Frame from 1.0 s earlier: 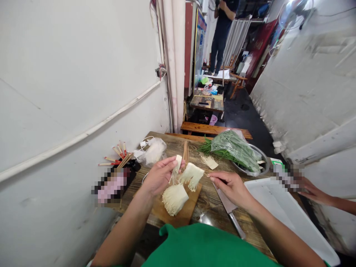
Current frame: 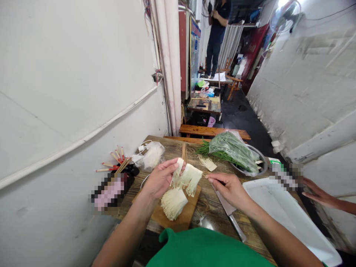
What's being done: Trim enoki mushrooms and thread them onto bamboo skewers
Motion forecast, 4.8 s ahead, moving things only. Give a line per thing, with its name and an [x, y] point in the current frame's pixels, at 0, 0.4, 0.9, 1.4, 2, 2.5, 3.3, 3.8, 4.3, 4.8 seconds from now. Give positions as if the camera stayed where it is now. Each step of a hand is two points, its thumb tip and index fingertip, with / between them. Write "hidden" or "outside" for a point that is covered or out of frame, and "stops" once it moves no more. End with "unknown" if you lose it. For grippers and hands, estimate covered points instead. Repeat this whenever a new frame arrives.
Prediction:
left hand: [180, 165]/[182, 161] [181, 164]/[182, 162] [180, 164]/[181, 160] [181, 163]/[183, 161] [182, 164]/[184, 162] [183, 164]/[184, 163] [185, 164]/[186, 165] [187, 165]/[188, 164] [190, 164]/[191, 163] [190, 163]/[194, 162]

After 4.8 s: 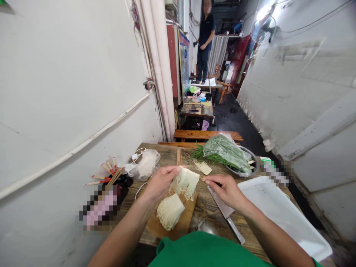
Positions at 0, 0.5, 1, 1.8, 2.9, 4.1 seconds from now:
bamboo skewer with enoki mushrooms: [187, 182] [189, 183] [194, 161] [183, 169] [201, 164] [225, 163]
left hand: [182, 169]/[187, 168] [186, 170]/[190, 171] [182, 166]/[181, 161] [180, 160]/[181, 163] [196, 154]/[196, 154] [223, 161]/[218, 153]
right hand: [208, 182]/[202, 181] [208, 181]/[202, 181] [203, 175]/[198, 174] [182, 190]/[176, 183] [200, 184]/[195, 177] [235, 174]/[229, 176]

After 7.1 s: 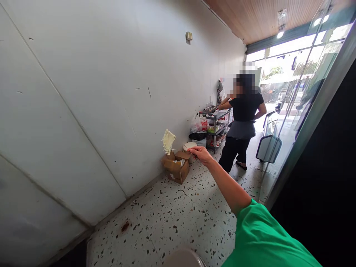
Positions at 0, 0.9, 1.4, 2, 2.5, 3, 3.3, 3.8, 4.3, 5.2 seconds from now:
bamboo skewer with enoki mushrooms: [169, 142] [191, 132] [190, 135] outside hidden hidden hidden hidden hidden hidden
right hand: [189, 150]/[187, 152] [209, 144]/[207, 146] [203, 148]/[202, 150] outside unknown

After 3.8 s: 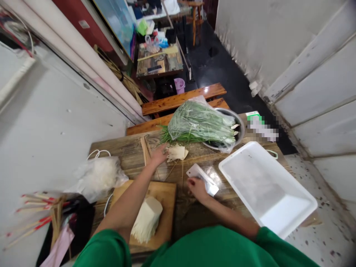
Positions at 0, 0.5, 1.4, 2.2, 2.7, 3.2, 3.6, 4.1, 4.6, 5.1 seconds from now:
large enoki mushroom bunch: [147, 219] [148, 220] [144, 221] [142, 220] [142, 220] [142, 220] [142, 222] [141, 222] [140, 224] [139, 226]
steel cleaver: [204, 180] [205, 184] [166, 205] [165, 207] [165, 207] [166, 207] [163, 206] [162, 206] [158, 206] [154, 207]
right hand: [188, 183]/[187, 182] [217, 211]/[216, 195] [174, 217]/[179, 219] [175, 217]/[178, 219] [175, 217]/[178, 220] [175, 218]/[179, 220] [173, 216]/[176, 218] [171, 216]/[174, 218] [169, 218]/[171, 220] [167, 221]/[168, 222]

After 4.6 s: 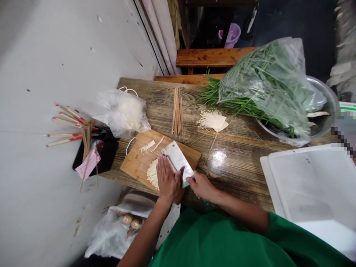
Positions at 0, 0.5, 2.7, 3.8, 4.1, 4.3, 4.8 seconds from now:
large enoki mushroom bunch: [157, 172] [157, 173] [159, 173] [162, 175] [164, 174] [164, 175] [164, 178]
steel cleaver: [179, 164] [176, 163] [167, 176] [235, 161] stops
left hand: [180, 171]/[165, 158] [181, 171]/[165, 158] [161, 177]/[150, 163] [146, 177]/[147, 164] [146, 181]/[151, 169] [146, 182]/[150, 169] [158, 182]/[155, 165]
right hand: [188, 179]/[189, 181] [186, 181]/[186, 182] [172, 203]/[171, 199] [238, 188]/[244, 177] [235, 189]/[241, 181] [190, 181]/[191, 170] [163, 180]/[166, 172]

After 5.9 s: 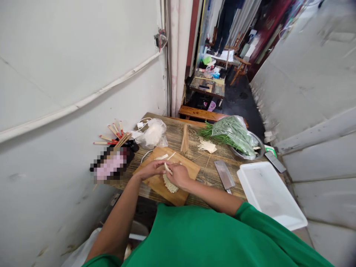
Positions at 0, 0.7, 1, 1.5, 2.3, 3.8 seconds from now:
flat slab of enoki mushrooms: [167, 168] [172, 162] [177, 153] [192, 150] [205, 161] [173, 159]
left hand: [167, 172]/[172, 164] [170, 168]/[171, 166] [178, 153]/[181, 149] [191, 146]/[192, 144] [206, 159]/[207, 152] [171, 151]/[170, 146]
right hand: [168, 173]/[168, 171] [172, 163]/[170, 158] [185, 161]/[184, 151] [209, 158]/[208, 157] [210, 158]/[209, 158] [213, 153]/[215, 153]

